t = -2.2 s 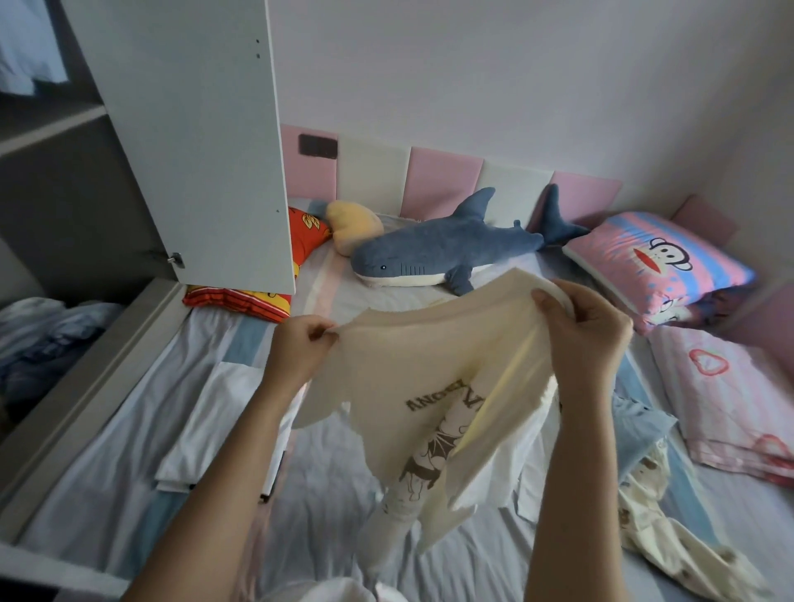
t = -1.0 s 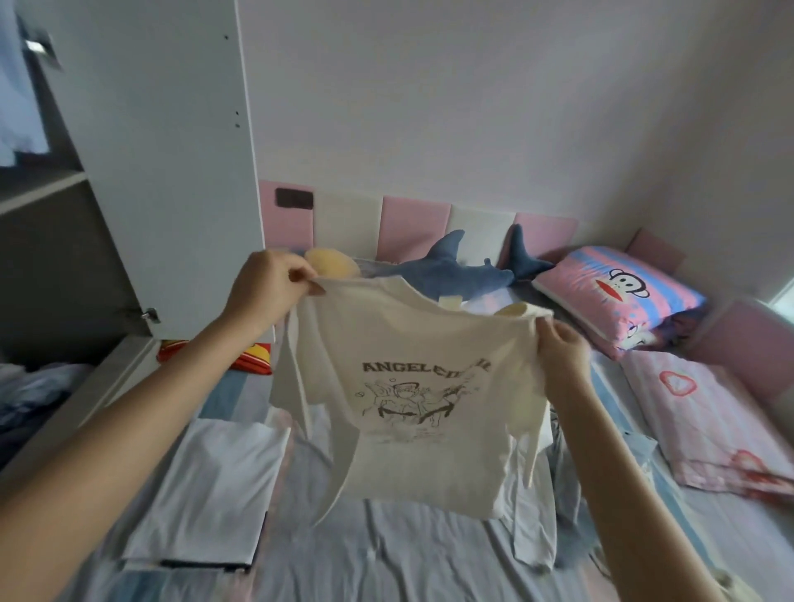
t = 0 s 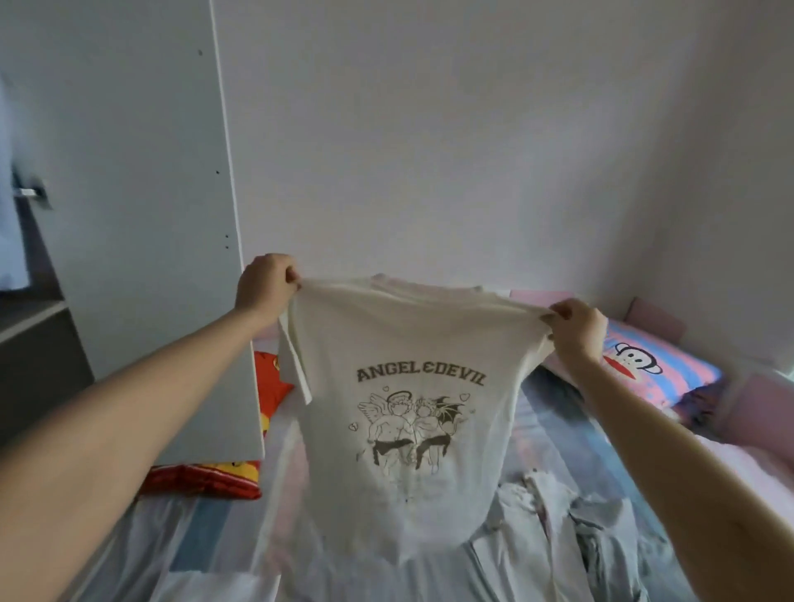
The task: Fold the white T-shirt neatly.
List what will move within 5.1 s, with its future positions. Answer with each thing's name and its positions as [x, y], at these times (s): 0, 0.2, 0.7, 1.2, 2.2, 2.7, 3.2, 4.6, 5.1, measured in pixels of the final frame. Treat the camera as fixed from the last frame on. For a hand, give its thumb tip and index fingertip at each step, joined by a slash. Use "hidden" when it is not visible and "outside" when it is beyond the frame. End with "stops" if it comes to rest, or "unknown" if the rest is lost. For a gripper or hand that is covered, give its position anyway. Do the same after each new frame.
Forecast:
white printed T-shirt: [409, 422] [413, 379] [385, 521] outside outside outside outside outside outside
left hand: [290, 285]/[293, 285] [298, 292]/[306, 292] [271, 601]/[278, 601] outside outside/[366, 569] [364, 531]/[358, 504] stops
right hand: [548, 317]/[545, 313] [556, 320]/[548, 315] [524, 599]/[511, 598] outside outside/[386, 579] [410, 512]/[412, 503] [421, 505]/[423, 505] [415, 526]/[417, 507] [379, 519]/[376, 505]

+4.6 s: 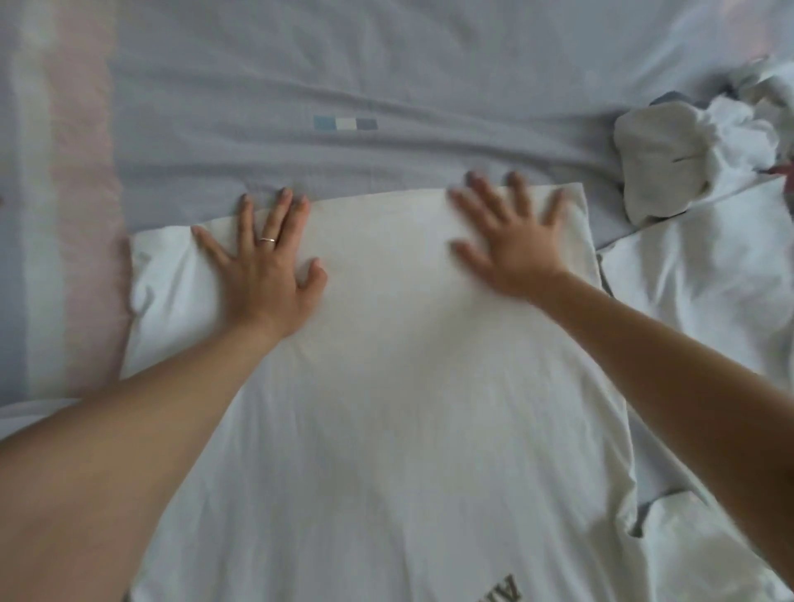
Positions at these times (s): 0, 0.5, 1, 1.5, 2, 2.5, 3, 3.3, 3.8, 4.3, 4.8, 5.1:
white printed T-shirt: [397, 434] [397, 434] [397, 434] [377, 417] [356, 412] [352, 419] [340, 419] [350, 433] [363, 432] [383, 443] stops
left hand: [315, 265]/[300, 203] [314, 261]/[300, 200] [292, 254]/[299, 209] [131, 271]/[154, 249] [119, 259]/[93, 257] [114, 264]/[108, 242] [231, 241]/[224, 215] [226, 231]/[214, 229] [226, 211]/[217, 210] [269, 245]/[276, 220] [362, 305]/[347, 238] [362, 293]/[347, 233]
right hand: [456, 238]/[456, 190] [360, 233]/[349, 197] [306, 254]/[311, 205] [305, 255]/[309, 198] [307, 257]/[311, 200] [306, 257]/[310, 199] [303, 255]/[308, 198] [310, 254]/[310, 200] [303, 208]/[306, 201] [323, 242]/[321, 212] [512, 207]/[534, 159] [544, 278]/[579, 236]

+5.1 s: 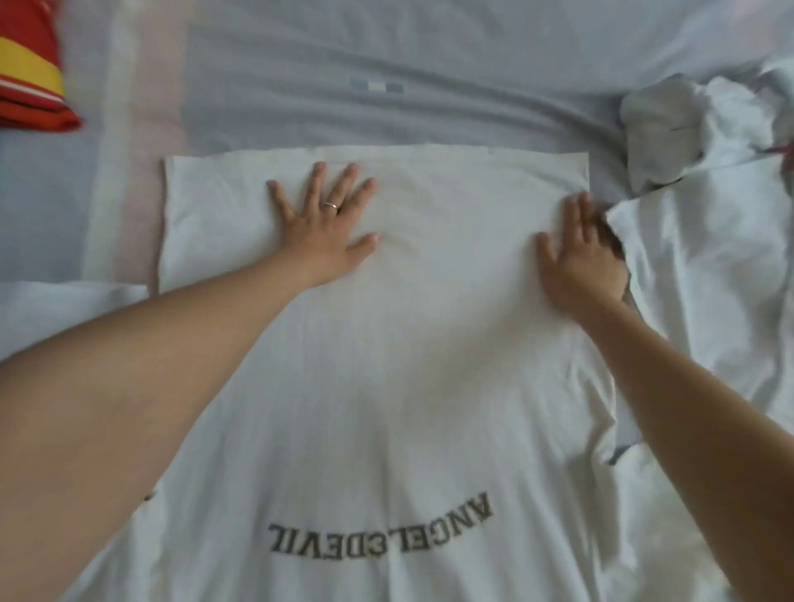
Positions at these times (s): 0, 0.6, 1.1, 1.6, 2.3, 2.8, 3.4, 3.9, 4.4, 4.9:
white printed T-shirt: [378, 379] [378, 379] [379, 416] [372, 431] [380, 447] [379, 461] [386, 488] [386, 488] [386, 488] [392, 423]
left hand: [375, 233]/[367, 179] outside/[414, 588] outside [495, 523]/[564, 538] outside/[449, 601] outside outside/[467, 552] [486, 497]/[473, 432] outside/[401, 575] outside
right hand: [544, 235]/[580, 201] [674, 600]/[695, 539] [752, 596]/[747, 590] outside/[577, 588] [560, 484]/[549, 461] [508, 461]/[500, 453] [526, 517]/[504, 457] [541, 485]/[559, 430] outside outside

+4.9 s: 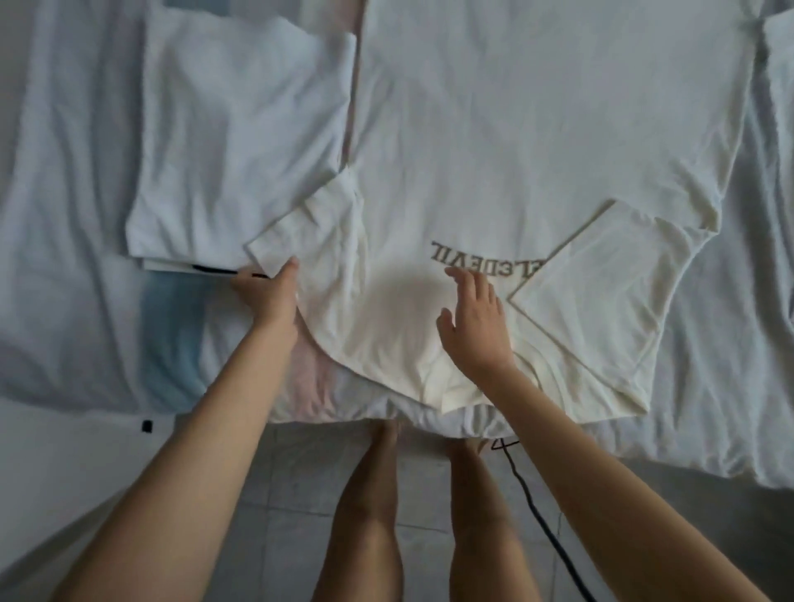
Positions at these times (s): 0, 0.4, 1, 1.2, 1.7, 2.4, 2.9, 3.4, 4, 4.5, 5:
white printed T-shirt: [533, 161] [503, 165] [520, 185] [524, 190] [517, 186] [510, 178] [510, 196] [510, 196] [510, 196] [510, 206] [523, 310]
left hand: [297, 255]/[267, 270] [358, 265]/[347, 237] [346, 372]/[366, 351] [357, 385]/[364, 356] [413, 231]/[412, 181] [419, 191]/[405, 179] [401, 241]/[413, 197] [374, 332]/[382, 288] [372, 369]/[414, 338] [384, 348]/[420, 340] [392, 481]/[399, 474]
right hand: [443, 313]/[445, 271] [420, 291]/[400, 278] [461, 307]/[469, 298] [465, 312]/[470, 302] [462, 308]/[471, 300] [503, 268]/[500, 255] [429, 280]/[439, 239] [465, 386]/[471, 339] [632, 399]/[597, 352] [633, 377]/[589, 360] [652, 491]/[636, 492]

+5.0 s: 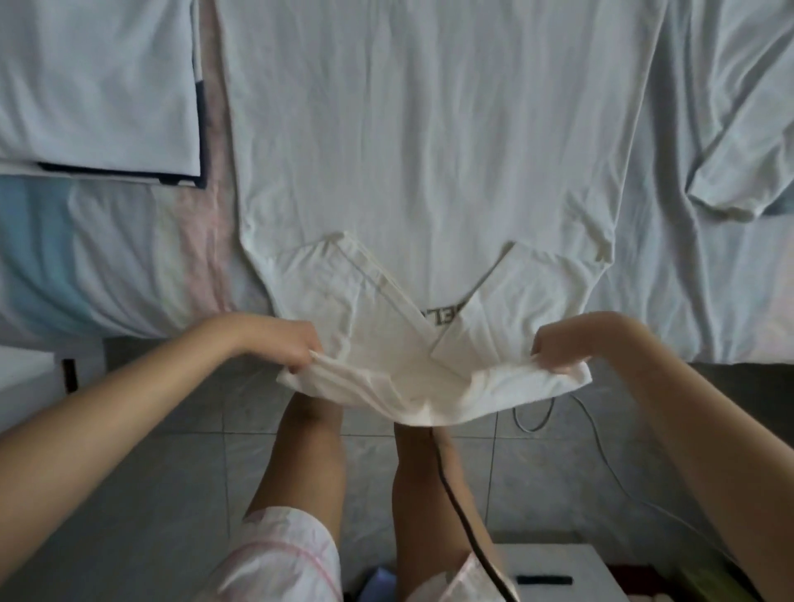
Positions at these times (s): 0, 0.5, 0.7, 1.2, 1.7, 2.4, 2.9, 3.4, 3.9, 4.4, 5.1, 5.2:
white printed T-shirt: [432, 199] [438, 115] [435, 117] [433, 104] [431, 77] [433, 80] [434, 81] [391, 75] [317, 60] [325, 73] outside outside
left hand: [293, 373]/[297, 364] outside outside outside [357, 178]/[354, 116] [252, 199]/[240, 201] [240, 209]/[236, 218] [245, 211]/[256, 191] [235, 150]/[243, 181] [241, 172]/[219, 192] unknown
right hand: [550, 364]/[540, 369] [631, 17]/[622, 38] outside outside [462, 179]/[471, 130] [602, 205]/[616, 205] [616, 221]/[609, 225] [499, 110]/[496, 91] [263, 190]/[247, 151] [424, 213]/[413, 142] unknown

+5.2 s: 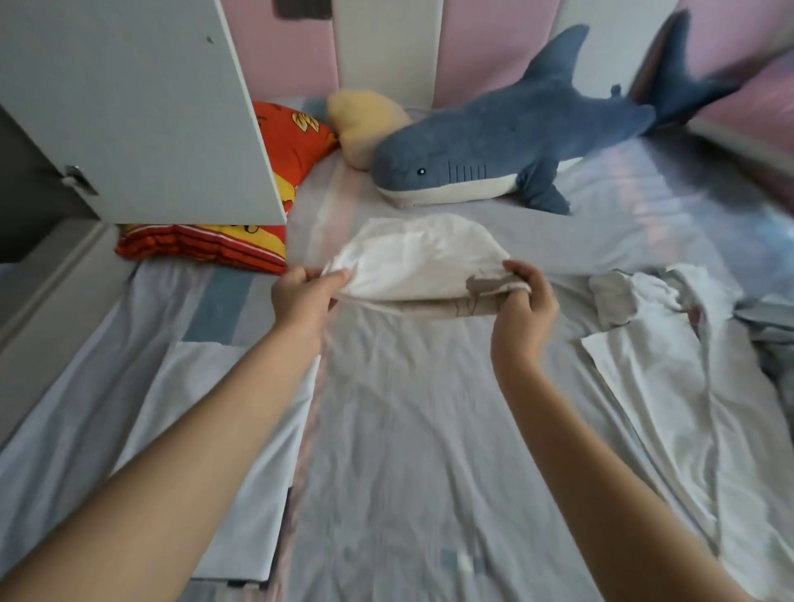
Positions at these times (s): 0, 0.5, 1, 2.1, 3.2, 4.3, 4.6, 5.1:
white printed T-shirt: [424, 263] [407, 436] [399, 564] [393, 545] [393, 545] [400, 556] [396, 571] [215, 361]
left hand: [348, 268]/[329, 275] [331, 523]/[319, 536] outside outside/[315, 584] [385, 480]/[373, 437] outside [295, 569]/[299, 546] [65, 376]/[78, 374]
right hand: [513, 299]/[502, 261] [480, 553]/[464, 537] outside [315, 567]/[303, 530] [426, 509]/[424, 466] outside outside [278, 417]/[268, 410]

